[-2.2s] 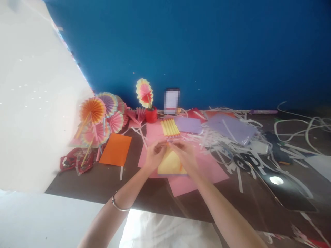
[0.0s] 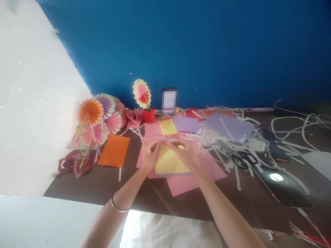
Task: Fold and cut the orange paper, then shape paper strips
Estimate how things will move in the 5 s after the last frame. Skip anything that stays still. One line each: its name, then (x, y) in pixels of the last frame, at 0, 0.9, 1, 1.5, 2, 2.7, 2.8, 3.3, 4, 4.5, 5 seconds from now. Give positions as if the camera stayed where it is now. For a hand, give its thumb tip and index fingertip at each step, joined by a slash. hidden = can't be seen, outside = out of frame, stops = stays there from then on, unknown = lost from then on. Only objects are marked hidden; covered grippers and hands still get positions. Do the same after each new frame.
layered yellow, orange and purple paper: (170, 158) (171, 162) (171, 162) (170, 158) (170, 158) (171, 158) (171, 158) (170, 156) (171, 156) (171, 167) (173, 169)
left hand: (161, 142)/(164, 141) (163, 142)/(164, 141) (165, 143)/(167, 143) (158, 140)/(160, 143) (160, 140)/(159, 147) (164, 143)/(165, 141) (163, 143)/(163, 140) (160, 142)/(160, 139) (161, 143)/(160, 138) (164, 149)/(165, 148) (167, 150)/(168, 150)
right hand: (168, 142)/(168, 144) (167, 143)/(166, 143) (166, 144)/(165, 144) (170, 143)/(170, 144) (170, 142)/(169, 142) (170, 143)/(170, 144) (171, 143)/(171, 143) (177, 138)/(178, 139) (179, 138)/(179, 139) (173, 143)/(172, 144) (173, 144)/(171, 145)

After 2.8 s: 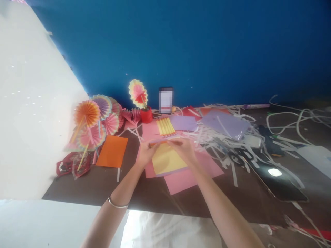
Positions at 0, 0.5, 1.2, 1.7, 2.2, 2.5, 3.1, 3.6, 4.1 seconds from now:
layered yellow, orange and purple paper: (168, 157) (168, 155) (168, 155) (168, 166) (170, 168) (170, 168) (170, 168) (171, 168) (171, 160)
left hand: (160, 142)/(161, 139) (157, 141)/(157, 138) (158, 142)/(157, 137) (161, 148)/(162, 147) (164, 149)/(165, 149) (164, 149)/(164, 150) (164, 149)/(164, 150) (164, 149)/(164, 151) (160, 148)/(160, 149)
right hand: (168, 142)/(168, 142) (174, 137)/(175, 138) (175, 136)/(175, 138) (169, 142)/(169, 143) (169, 143)/(167, 144) (169, 143)/(167, 144) (170, 140)/(172, 137) (169, 140)/(170, 141) (175, 136)/(176, 138)

